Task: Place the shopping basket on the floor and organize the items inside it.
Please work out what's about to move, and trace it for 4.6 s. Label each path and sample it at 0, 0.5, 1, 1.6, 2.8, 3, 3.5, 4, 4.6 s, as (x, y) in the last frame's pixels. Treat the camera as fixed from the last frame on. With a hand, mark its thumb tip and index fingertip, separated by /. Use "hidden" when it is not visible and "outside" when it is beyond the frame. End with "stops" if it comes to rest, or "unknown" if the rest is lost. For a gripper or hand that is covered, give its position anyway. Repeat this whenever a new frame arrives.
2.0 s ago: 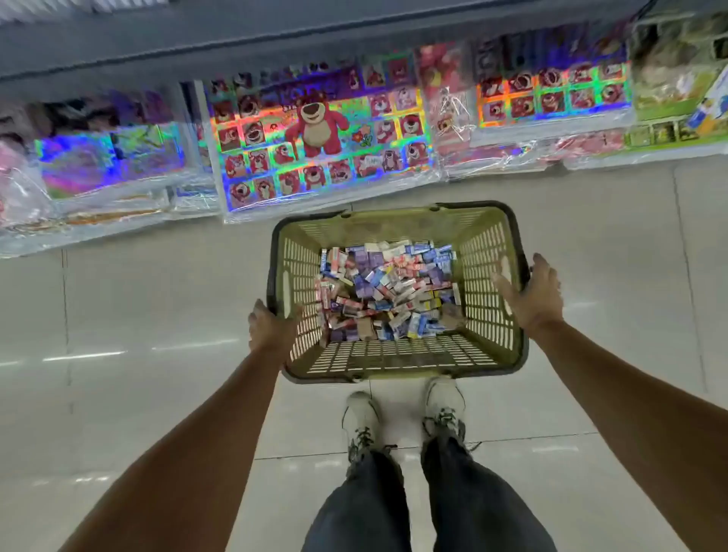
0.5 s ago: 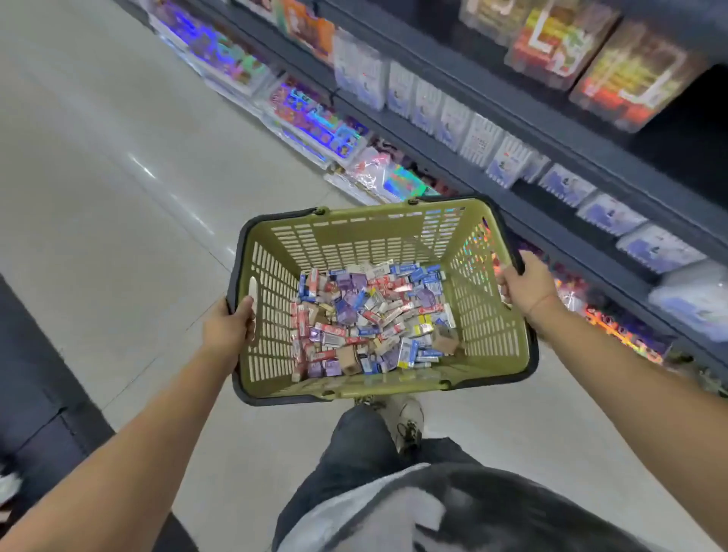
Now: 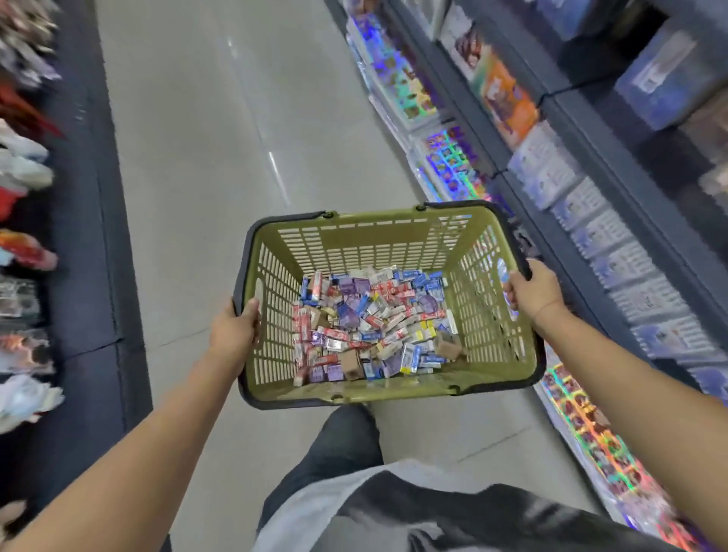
green shopping basket: (389, 305) (334, 132) (296, 6) outside outside outside outside outside outside
left hand: (252, 299)/(252, 304) (218, 131)/(222, 140) (202, 17)/(206, 27) outside outside outside outside outside outside
right hand: (515, 272)/(512, 278) (434, 102)/(430, 99) outside outside outside outside outside outside outside

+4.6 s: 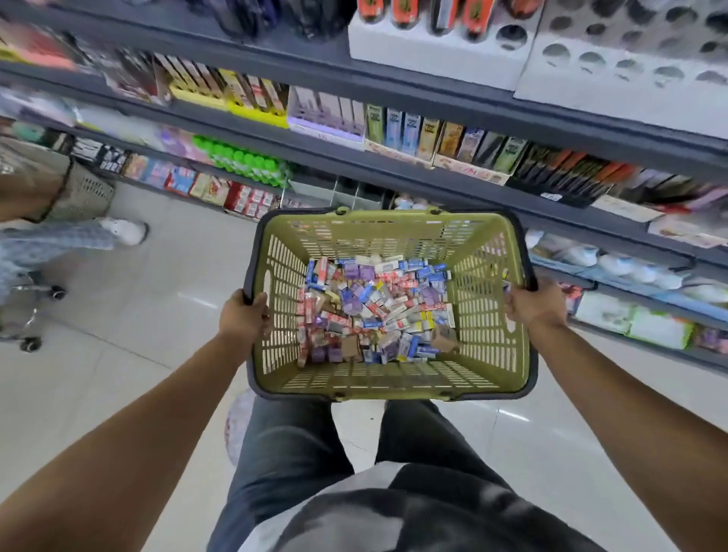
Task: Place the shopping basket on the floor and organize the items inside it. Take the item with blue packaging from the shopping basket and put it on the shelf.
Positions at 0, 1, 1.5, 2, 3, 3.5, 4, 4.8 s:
green shopping basket: (390, 304) (332, 311) (343, 302) (346, 292) stops
left hand: (261, 295)/(261, 303) (255, 274)/(251, 282) (281, 268)/(279, 276) (287, 256)/(284, 265) (330, 276)/(326, 262) (333, 272)/(319, 256) (336, 266)/(321, 251) (337, 278)/(332, 263)
right hand: (513, 289)/(511, 291) (415, 328)/(420, 327) (409, 315)/(409, 317) (413, 308)/(407, 309) (354, 287)/(366, 272) (348, 285)/(364, 263) (359, 283)/(357, 285) (350, 289)/(359, 269)

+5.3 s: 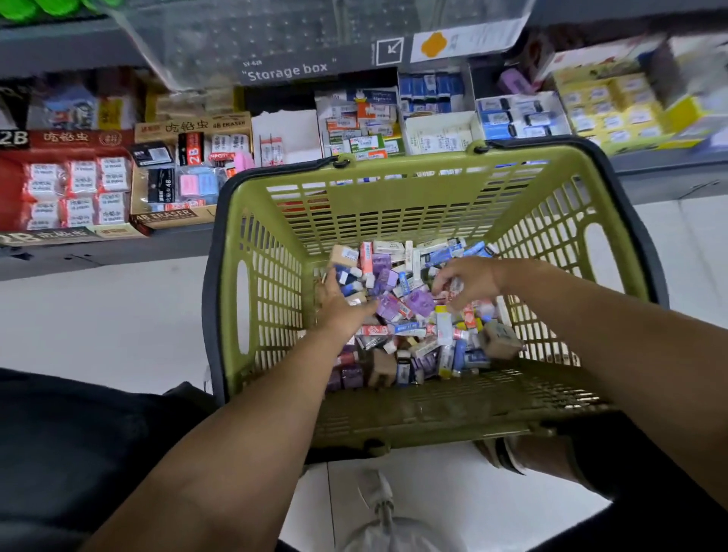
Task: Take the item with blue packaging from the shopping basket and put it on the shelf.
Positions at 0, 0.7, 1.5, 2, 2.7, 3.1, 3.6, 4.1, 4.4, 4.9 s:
blue-sleeved eraser: hidden hidden (350, 312) (350, 312) (350, 312) (350, 312) (350, 312) (350, 312) (350, 312) (355, 295)
left hand: (378, 301)/(332, 266) (353, 283)/(348, 286) (348, 312)/(341, 314) (381, 281)/(373, 298) (351, 290)/(377, 317) (332, 284)/(333, 290) (343, 281)/(346, 290) (342, 276)/(365, 296) (327, 280)/(342, 296) (335, 303)/(331, 309)
right hand: (446, 310)/(435, 295) (364, 283)/(355, 260) (358, 311)/(351, 301) (412, 319)/(398, 307) (426, 271)/(432, 279) (385, 329)/(377, 304) (462, 340)/(449, 320) (480, 331)/(494, 344) (420, 284)/(435, 285) (363, 304)/(379, 301)

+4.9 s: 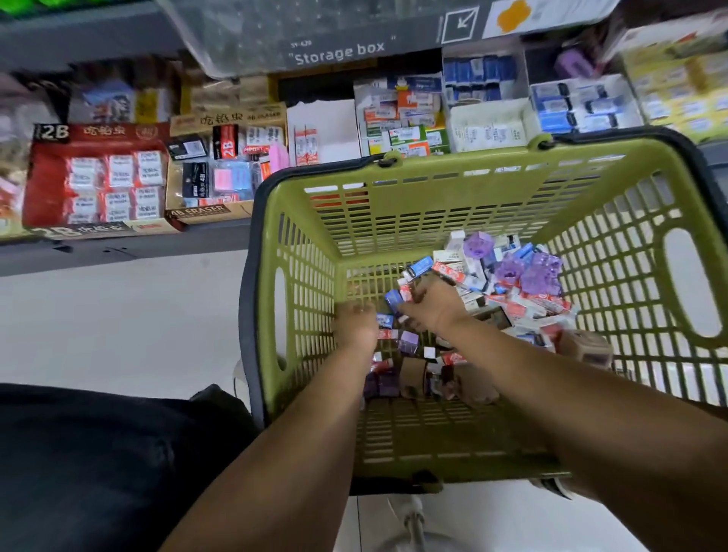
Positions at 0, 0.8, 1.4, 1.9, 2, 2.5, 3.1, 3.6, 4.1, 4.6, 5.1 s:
blue eraser with barcode label: (384, 321) (388, 328) (366, 283) (358, 276) (358, 276) (342, 274) stops
blue-sleeved eraser: (395, 300) (398, 315) (376, 270) (370, 270) (372, 272) (368, 271) (355, 272) (359, 267) (364, 267) (354, 275) (354, 275)
blue eraser with black band: (419, 267) (419, 267) (409, 272) (401, 275) (413, 268) (409, 271) (388, 270) (372, 274) (378, 278) (375, 276) (365, 274)
red and white eraser: (405, 290) (401, 300) (408, 303) stops
left hand: (367, 303)/(362, 309) (389, 329)/(375, 326) (375, 322)/(369, 284) (383, 311)/(385, 276) (389, 311)/(383, 280) (385, 308)/(367, 275) (385, 304)/(361, 272) (371, 300)/(363, 269) (371, 293)/(365, 268) (380, 291)/(358, 275) (387, 301)/(364, 276)
right hand: (396, 305)/(414, 304) (406, 317)/(410, 311) (382, 273)/(384, 274) (401, 280)/(398, 277) (409, 295)/(416, 289) (410, 275)/(414, 259) (384, 273)/(399, 282) (386, 284)/(377, 275) (379, 290)/(373, 264) (390, 288)/(379, 261) (425, 277)/(426, 254)

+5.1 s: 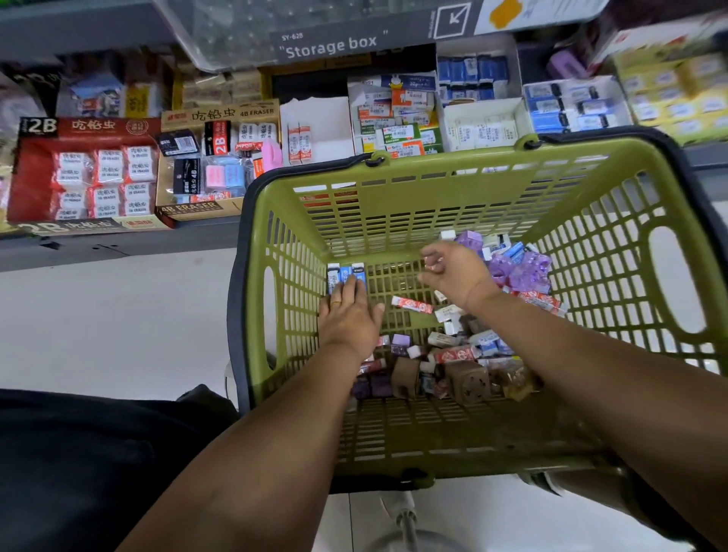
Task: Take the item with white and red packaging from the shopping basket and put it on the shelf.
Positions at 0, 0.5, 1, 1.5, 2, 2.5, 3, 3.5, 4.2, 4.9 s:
light blue eraser: (460, 280) (456, 280) (381, 270) (371, 265) stops
red and white eraser: (412, 305) (412, 305) (412, 305) (412, 305) (405, 284) (401, 280) (384, 265) (385, 274) stops
red and white eraser: (434, 270) (434, 270) (418, 272) (404, 275) (408, 270) (411, 267) (394, 271) stops
white eraser: hidden hidden hidden hidden hidden hidden hidden (446, 291) (449, 297) (338, 322)
left hand: (380, 299)/(357, 274) (387, 313)/(357, 280) (377, 300)/(358, 278) (390, 300)/(373, 265) (390, 316)/(371, 279) (409, 319)/(402, 274) (400, 308)/(392, 264) (405, 310)/(394, 267) (401, 263)/(384, 230) (263, 209)/(237, 168)
right hand: (419, 276)/(420, 253) (467, 285)/(468, 271) (379, 278)/(391, 282) (410, 284)/(413, 278) (404, 287)/(417, 287) (416, 272)/(423, 272) (426, 276)/(425, 264) (452, 294)/(457, 283) (448, 302)/(448, 289) (340, 317)/(344, 315)

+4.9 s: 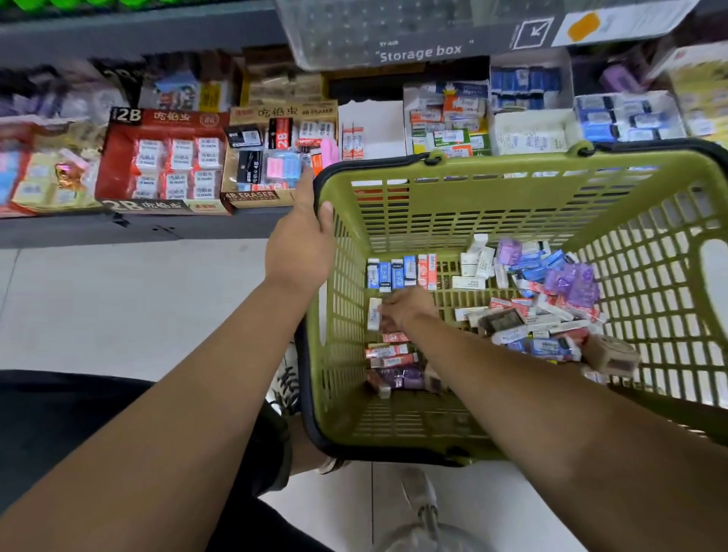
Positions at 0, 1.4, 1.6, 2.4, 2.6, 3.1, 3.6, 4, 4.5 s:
white eraser: (469, 282) (388, 305) (386, 299) (385, 299) (385, 299) (385, 299) (385, 299) (385, 299) hidden
white eraser: hidden hidden hidden (428, 308) (405, 309) (397, 300) (396, 299) (396, 299) hidden
white eraser: hidden hidden hidden (469, 272) (469, 272) (467, 272) (438, 288) (410, 298) hidden
left hand: (325, 198)/(303, 160) (403, 335)/(384, 302) (413, 348)/(397, 300) (415, 345)/(391, 306) (413, 348)/(393, 302) (410, 350)/(403, 301) (414, 349)/(398, 300) (408, 346)/(409, 293) (422, 313)/(414, 270)
right hand: (376, 309)/(379, 308) (401, 306)/(401, 310) (414, 302)/(405, 295) (423, 301)/(434, 302) (412, 307)/(416, 308) (485, 281)/(479, 265) (437, 300)/(455, 307) (423, 301)/(428, 312) (420, 283)/(423, 266)

